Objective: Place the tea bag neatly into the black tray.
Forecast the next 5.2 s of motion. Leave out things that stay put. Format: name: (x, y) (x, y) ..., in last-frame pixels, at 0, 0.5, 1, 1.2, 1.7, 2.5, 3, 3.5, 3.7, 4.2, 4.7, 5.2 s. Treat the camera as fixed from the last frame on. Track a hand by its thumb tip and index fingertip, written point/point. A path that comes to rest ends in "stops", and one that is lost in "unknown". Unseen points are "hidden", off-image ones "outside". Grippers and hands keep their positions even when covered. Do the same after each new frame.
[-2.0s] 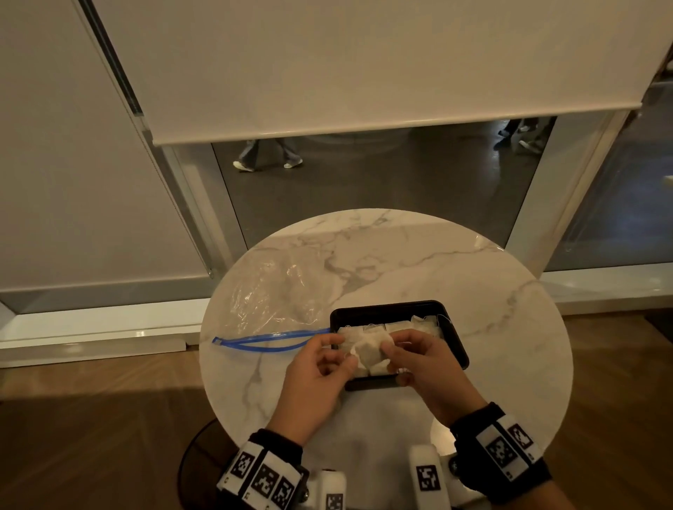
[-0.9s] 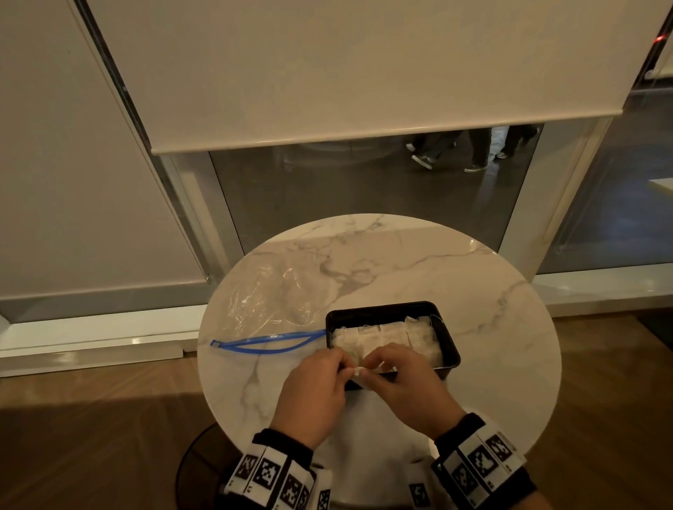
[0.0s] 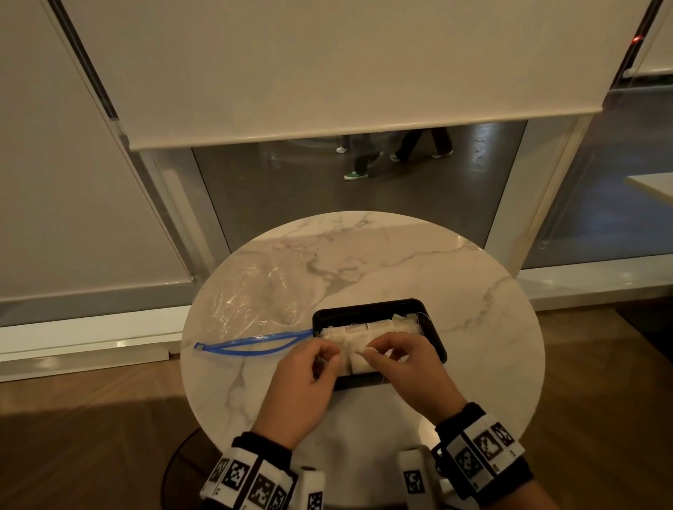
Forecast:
white tea bag: (355, 359) (356, 366) (354, 372) (357, 371) (365, 353) (382, 356) stops
white tea bag: hidden hidden hidden hidden hidden hidden (311, 397) (313, 392) (309, 392) (303, 386) (341, 374) (362, 368)
left hand: (340, 357)/(344, 348) (352, 366)/(359, 377) (350, 363)/(361, 358) (352, 366)/(363, 372) (343, 358)/(346, 356) (328, 366)/(328, 359) (278, 375)/(279, 357) (324, 391)/(298, 388) (320, 391)/(303, 391) (309, 393)/(299, 386) (354, 392)/(342, 351) (358, 372)/(356, 346)
right hand: (365, 349)/(366, 354) (357, 355)/(353, 358) (355, 359)/(348, 362) (359, 354)/(351, 355) (377, 350)/(374, 354) (395, 355)/(386, 345) (387, 342)/(389, 334) (372, 361)/(373, 357) (372, 364)/(374, 362) (363, 362)/(363, 362) (343, 363)/(341, 367) (369, 354)/(367, 354)

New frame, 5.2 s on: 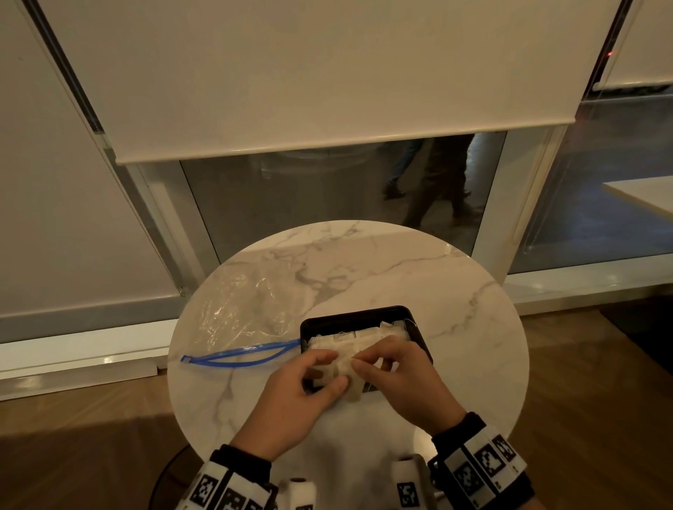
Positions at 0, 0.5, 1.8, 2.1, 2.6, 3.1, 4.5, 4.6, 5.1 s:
white tea bag: (348, 375) (354, 375) (393, 356) (392, 358) stops
white tea bag: (292, 384) (292, 384) (292, 384) (292, 384) (292, 384) (292, 384) (342, 356) (344, 359) (345, 364)
left hand: (345, 379)/(342, 354) (359, 383)/(345, 407) (334, 372)/(334, 374) (334, 373)/(334, 375) (321, 366)/(324, 358) (279, 385)/(272, 375) (353, 375)/(340, 345) (355, 380)/(342, 348) (358, 381)/(349, 352)
right hand: (355, 361)/(353, 362) (358, 360)/(356, 364) (396, 343)/(399, 347) (405, 349)/(401, 349) (406, 350)/(400, 341) (391, 364)/(390, 363) (353, 347)/(350, 354) (356, 347)/(353, 352) (356, 351)/(356, 355)

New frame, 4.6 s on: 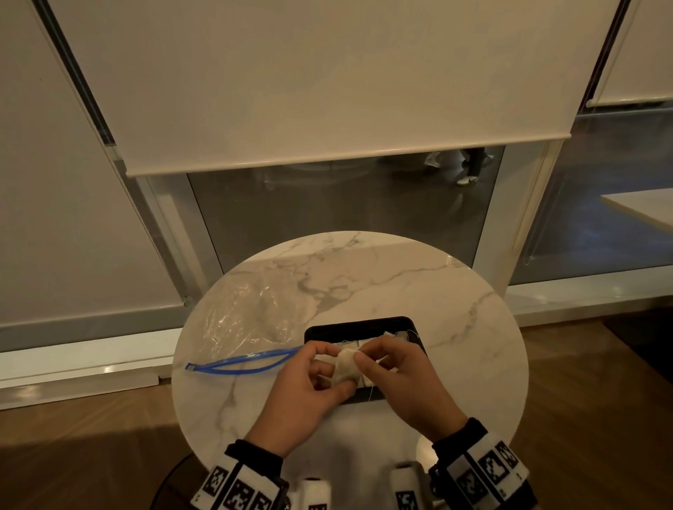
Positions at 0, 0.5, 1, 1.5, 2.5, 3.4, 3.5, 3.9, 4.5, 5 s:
white tea bag: (345, 366) (346, 371) (353, 371) (356, 406) (355, 370) (410, 365) (409, 366) (407, 366) (404, 371) (404, 371)
left hand: (355, 387)/(343, 356) (358, 388)/(350, 359) (348, 373)/(347, 355) (356, 375)/(361, 364) (356, 376)/(348, 397) (335, 385)/(332, 379) (335, 385)/(332, 379) (335, 387)/(332, 380) (336, 381)/(331, 380) (356, 380)/(346, 384)
right hand: (356, 354)/(354, 359) (356, 358)/(356, 362) (367, 370)/(367, 376) (360, 381)/(357, 381) (364, 366)/(360, 363) (413, 361)/(413, 365) (418, 364)/(415, 371) (414, 360)/(421, 364) (418, 367)/(420, 368) (391, 375)/(393, 388)

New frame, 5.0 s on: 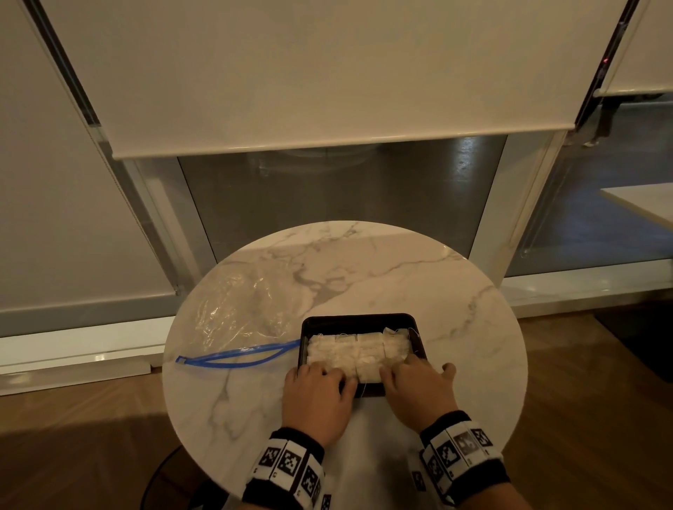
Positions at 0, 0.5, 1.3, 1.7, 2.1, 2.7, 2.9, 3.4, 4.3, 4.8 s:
black plastic tray: (362, 355) (362, 355) (362, 355) (362, 355) (362, 355) (362, 355) (362, 355) (362, 357) (394, 339) (397, 336)
left hand: (354, 376)/(343, 379) (354, 378)/(346, 386) (374, 378)/(372, 378) (367, 377)/(361, 381) (361, 379)/(346, 391) (365, 379)/(365, 385) (365, 377)/(365, 384) (327, 369)/(313, 364) (362, 356)/(341, 348) (329, 334)/(315, 310)
right hand: (390, 371)/(392, 383) (391, 375)/(389, 379) (383, 375)/(389, 389) (379, 373)/(387, 387) (378, 377)/(382, 385) (370, 374)/(372, 387) (370, 373)/(374, 388) (391, 378)/(404, 367) (428, 356)/(442, 348) (440, 345)/(450, 331)

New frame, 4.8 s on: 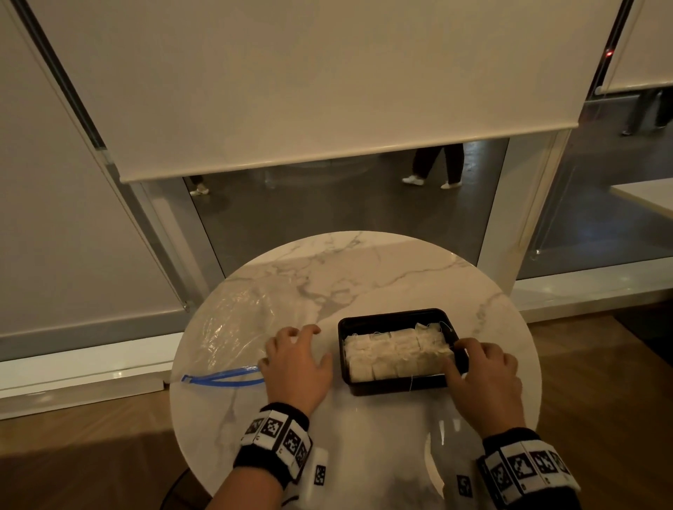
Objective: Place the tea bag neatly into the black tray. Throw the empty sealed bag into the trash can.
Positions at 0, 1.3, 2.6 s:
black plastic tray: (402, 351) (377, 350) hidden
clear plastic bag with blue zipper: (243, 330) (256, 353) (85, 448)
left hand: (333, 351)/(318, 327) (282, 382)/(294, 385) (95, 452)/(94, 443)
right hand: (446, 359)/(456, 345) (271, 385)/(262, 345) (90, 436)/(90, 436)

